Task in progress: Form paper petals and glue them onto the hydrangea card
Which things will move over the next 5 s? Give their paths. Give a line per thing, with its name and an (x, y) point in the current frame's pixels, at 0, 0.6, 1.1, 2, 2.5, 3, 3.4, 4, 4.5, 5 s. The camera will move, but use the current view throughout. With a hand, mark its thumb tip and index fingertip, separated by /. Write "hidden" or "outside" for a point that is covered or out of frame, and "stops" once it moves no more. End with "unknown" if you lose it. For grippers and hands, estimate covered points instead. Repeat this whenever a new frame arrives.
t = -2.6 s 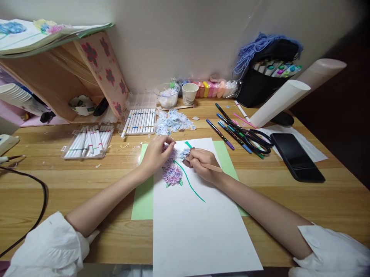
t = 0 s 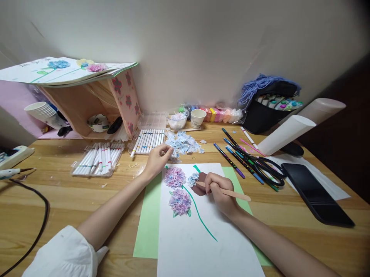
wooden craft stick: (225, 192) (225, 191) (236, 187) (229, 193) (232, 196) (226, 191) (222, 187) (225, 188) (225, 188) (228, 188)
light blue paper petal: (170, 149) (172, 149) (201, 177) (197, 180) (202, 182) stops
left hand: (173, 148)/(173, 153) (174, 149)/(173, 149) (201, 178)/(202, 181) (197, 165)/(194, 170) (201, 181)/(197, 183) (200, 178)/(196, 180) (190, 165)/(186, 173) (186, 164)/(182, 174) (190, 167)/(185, 176) (199, 178)/(195, 181)
right hand: (208, 184)/(212, 193) (210, 184)/(211, 194) (222, 177)/(221, 187) (215, 181)/(216, 192) (218, 183)/(219, 195) (212, 180)/(214, 190) (209, 178)/(212, 188) (211, 178)/(216, 189) (213, 179)/(215, 190) (214, 179)/(216, 190)

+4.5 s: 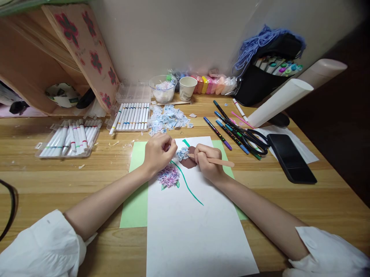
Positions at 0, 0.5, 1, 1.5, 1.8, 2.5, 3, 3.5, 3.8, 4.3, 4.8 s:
wooden craft stick: (211, 160) (214, 160) (215, 160) (215, 160) (212, 160) (208, 156) (220, 150) (226, 147) (242, 148) (245, 146) (196, 136)
white hydrangea card: (191, 199) (191, 199) (191, 199) (191, 199) (191, 199) (191, 199) (191, 199) (188, 202) (172, 202) (151, 201) (134, 212)
left hand: (175, 142)/(170, 152) (185, 153)/(181, 156) (186, 153)/(182, 156) (185, 153)/(181, 155) (182, 149)/(180, 151) (171, 138)/(173, 144) (152, 128)/(153, 135) (151, 179)/(152, 171) (151, 162)/(154, 157) (146, 154)/(153, 153) (136, 159)/(143, 161)
right hand: (199, 152)/(200, 163) (200, 153)/(201, 163) (202, 153)/(202, 163) (202, 153)/(202, 163) (199, 152)/(201, 163) (195, 150)/(197, 160) (206, 147)/(208, 156) (213, 140)/(215, 148) (224, 142)/(227, 153) (226, 135)/(220, 135) (184, 131)/(179, 138)

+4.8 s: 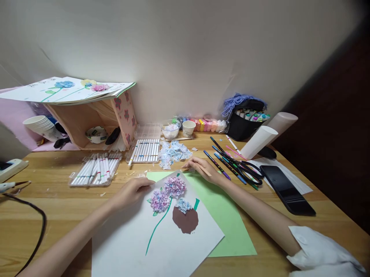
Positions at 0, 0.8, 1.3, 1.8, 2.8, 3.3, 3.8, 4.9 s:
wooden craft stick: (199, 168) (213, 166) (217, 185) (212, 189) (211, 198) (213, 196) (222, 186) (216, 196)
white hydrangea card: (149, 240) (153, 219) (153, 216) stops
light blue paper petal: (182, 168) (198, 164) (197, 181) (192, 189) (194, 201) (195, 198) (192, 192) (190, 188)
left hand: (152, 187)/(157, 189) (156, 173)/(159, 173) (198, 184)/(195, 189) (190, 188)/(188, 195) (187, 210)/(186, 213) (191, 194)/(189, 193) (190, 189)/(187, 191) (185, 182)/(185, 185)
right hand: (190, 164)/(186, 169) (199, 166)/(210, 167) (198, 180)/(212, 183) (196, 188)/(207, 189) (199, 200)/(208, 198) (200, 197)/(208, 197) (214, 180)/(205, 182) (203, 189)/(203, 195)

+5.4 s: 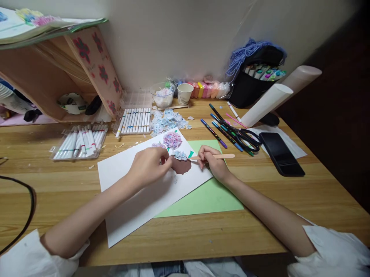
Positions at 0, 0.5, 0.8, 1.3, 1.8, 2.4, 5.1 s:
wooden craft stick: (213, 157) (216, 160) (216, 168) (216, 168) (211, 176) (206, 172) (212, 161)
left hand: (171, 159)/(167, 166) (170, 175)/(171, 177) (175, 165)/(175, 168) (172, 173)/(171, 178) (180, 161)/(179, 163) (177, 152)/(175, 156) (142, 167)/(144, 162)
right hand: (202, 155)/(203, 160) (205, 156)/(206, 163) (203, 162)/(205, 172) (205, 163)/(206, 172) (199, 169)/(200, 178) (195, 165)/(195, 173) (201, 158)/(204, 167)

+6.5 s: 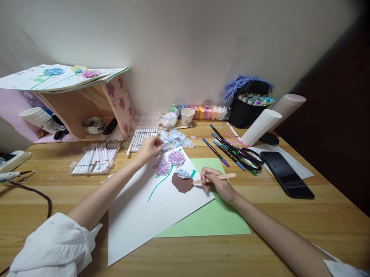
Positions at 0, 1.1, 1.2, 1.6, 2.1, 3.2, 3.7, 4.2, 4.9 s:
wooden craft stick: (215, 178) (217, 186) (215, 184) (215, 183) (216, 182) (216, 182) (214, 181) (191, 169) (219, 166)
light blue paper petal: (161, 142) (191, 179) (189, 176) (187, 173) (189, 175) (190, 172) (185, 174) (185, 174) hidden
left hand: (162, 146)/(163, 145) (187, 181)/(188, 177) (184, 179)/(186, 174) (180, 172)/(182, 166) (185, 178)/(186, 174) (190, 174)/(189, 168) (182, 163)/(180, 161) (161, 177)/(163, 180) (158, 176)/(161, 179)
right hand: (204, 175)/(205, 183) (208, 181)/(206, 189) (207, 179)/(206, 187) (204, 177)/(203, 185) (206, 175)/(204, 183) (207, 175)/(205, 183) (203, 176)/(202, 183) (191, 165)/(196, 169) (205, 159)/(203, 164)

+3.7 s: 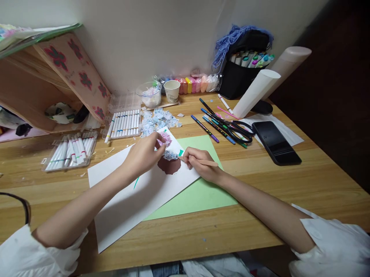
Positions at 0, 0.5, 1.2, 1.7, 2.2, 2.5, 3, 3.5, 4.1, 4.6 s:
wooden craft stick: (200, 161) (175, 151) (205, 144) (198, 169) (196, 169) (196, 166) (201, 166) (198, 171) (199, 167) (196, 167)
light blue paper petal: hidden hidden hidden hidden hidden (156, 123) (177, 163) (178, 170) (174, 164) (173, 163)
left hand: (165, 146)/(163, 144) (143, 164)/(147, 166) (139, 163)/(144, 165) (138, 143)/(141, 145) (162, 124)/(162, 125) (158, 122)/(156, 126) (180, 164)/(177, 171) (176, 170)/(173, 173) (169, 162)/(168, 167) (168, 160)/(167, 165)
right hand: (189, 157)/(188, 164) (175, 146)/(180, 151) (190, 139)/(188, 145) (181, 168)/(184, 169) (182, 168)/(183, 169) (184, 164)/(183, 165) (182, 163)/(188, 163) (182, 171)/(186, 171) (190, 159)/(184, 167) (187, 160)/(182, 168)

